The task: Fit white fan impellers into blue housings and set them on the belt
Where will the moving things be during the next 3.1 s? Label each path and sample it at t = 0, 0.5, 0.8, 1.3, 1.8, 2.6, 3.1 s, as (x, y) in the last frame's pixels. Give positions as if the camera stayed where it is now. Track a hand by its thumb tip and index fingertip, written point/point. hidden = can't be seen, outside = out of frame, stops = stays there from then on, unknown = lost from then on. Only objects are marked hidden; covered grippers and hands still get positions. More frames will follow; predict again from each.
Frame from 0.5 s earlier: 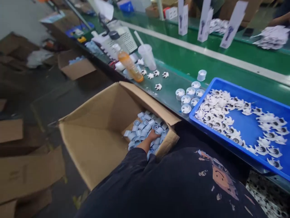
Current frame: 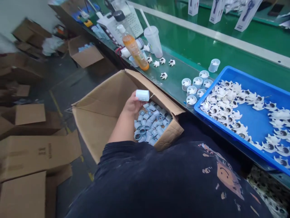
light blue housing: (143, 95) (224, 139) (231, 159) (226, 153) (193, 113) (215, 115) (207, 123)
white fan impeller: hidden hidden hidden hidden hidden (254, 108) (221, 118)
left hand: (143, 96)/(144, 94) (250, 163)/(274, 152) outside/(284, 183) (254, 189)/(268, 166) (211, 126)/(212, 113) (215, 122)/(217, 102) (217, 127)/(225, 115)

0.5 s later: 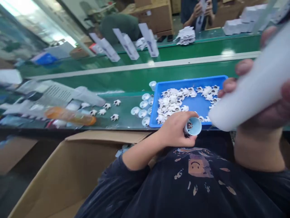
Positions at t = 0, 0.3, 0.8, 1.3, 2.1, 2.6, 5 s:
light blue housing: (193, 126) (206, 136) (202, 135) (162, 124) (174, 114) (174, 123) (140, 84)
large white glue dispenser tube: (254, 85) (266, 88) (260, 89) (272, 98) hidden hidden hidden
white fan impeller: hidden hidden hidden hidden (188, 93) (165, 117) hidden
left hand: (196, 134)/(200, 117) (230, 148)/(216, 131) (212, 148)/(212, 126) (166, 128)/(166, 116) (159, 125)/(158, 108) (168, 125)/(166, 114) unknown

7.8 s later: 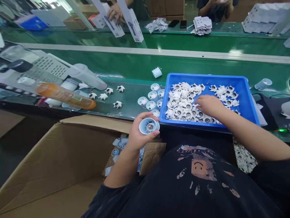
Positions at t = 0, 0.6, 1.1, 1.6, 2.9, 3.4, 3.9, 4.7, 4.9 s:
light blue housing: (149, 127) (166, 125) (180, 126) (135, 78) (152, 73) stops
light blue housing: hidden hidden hidden hidden hidden (90, 133) (207, 133) (230, 144) (228, 142)
large white glue dispenser tube: (286, 109) hidden hidden hidden hidden hidden outside outside outside
white fan impeller: (196, 106) (192, 112) (158, 90) (135, 76) hidden hidden hidden hidden hidden
left hand: (159, 131)/(148, 114) (171, 131)/(170, 115) (181, 122)/(185, 115) (143, 81)/(133, 70) unknown
right hand: (199, 108)/(196, 107) (189, 111)/(188, 112) (180, 123)/(178, 123) (222, 131)/(215, 131) unknown

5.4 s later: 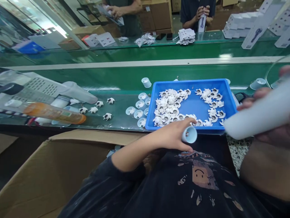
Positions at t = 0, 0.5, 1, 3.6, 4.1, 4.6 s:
light blue housing: (190, 135) (140, 128) (146, 129) (133, 84) stops
light blue housing: hidden hidden hidden hidden (100, 158) (190, 132)
large white glue dispenser tube: (261, 114) (259, 103) hidden hidden hidden (268, 107)
left hand: (191, 152)/(197, 124) (148, 136)/(146, 119) (147, 137)/(147, 119) unknown
right hand: (280, 110)/(261, 76) (188, 95)/(186, 87) (182, 95)/(184, 92) unknown

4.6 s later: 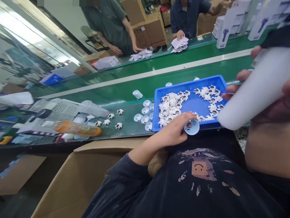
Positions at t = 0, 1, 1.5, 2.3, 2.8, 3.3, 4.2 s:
light blue housing: (192, 127) (209, 137) (174, 123) (168, 115) (162, 110) (177, 126) (144, 113)
large white glue dispenser tube: (256, 91) (242, 94) hidden hidden hidden (237, 110) hidden
white fan impeller: hidden hidden hidden hidden (194, 108) (179, 123) (142, 111)
left hand: (183, 132)/(197, 118) (220, 147)/(212, 132) (183, 128)/(179, 112) (172, 118)/(168, 109) (166, 114)/(156, 103) (184, 130)/(180, 115) (146, 114)/(137, 103)

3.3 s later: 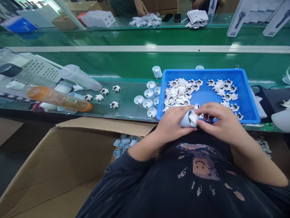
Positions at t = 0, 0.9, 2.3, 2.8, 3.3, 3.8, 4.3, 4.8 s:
light blue housing: (187, 119) (147, 95) (137, 71) stops
light blue housing: hidden hidden hidden hidden (188, 131) (228, 147) (191, 127) (166, 114)
large white glue dispenser tube: (282, 121) hidden hidden hidden outside outside outside outside
white fan impeller: (193, 118) (148, 94) hidden hidden hidden hidden hidden hidden
left hand: (197, 127)/(195, 109) (152, 99)/(143, 84) unknown
right hand: (196, 119)/(192, 115) (218, 133)/(212, 132) unknown

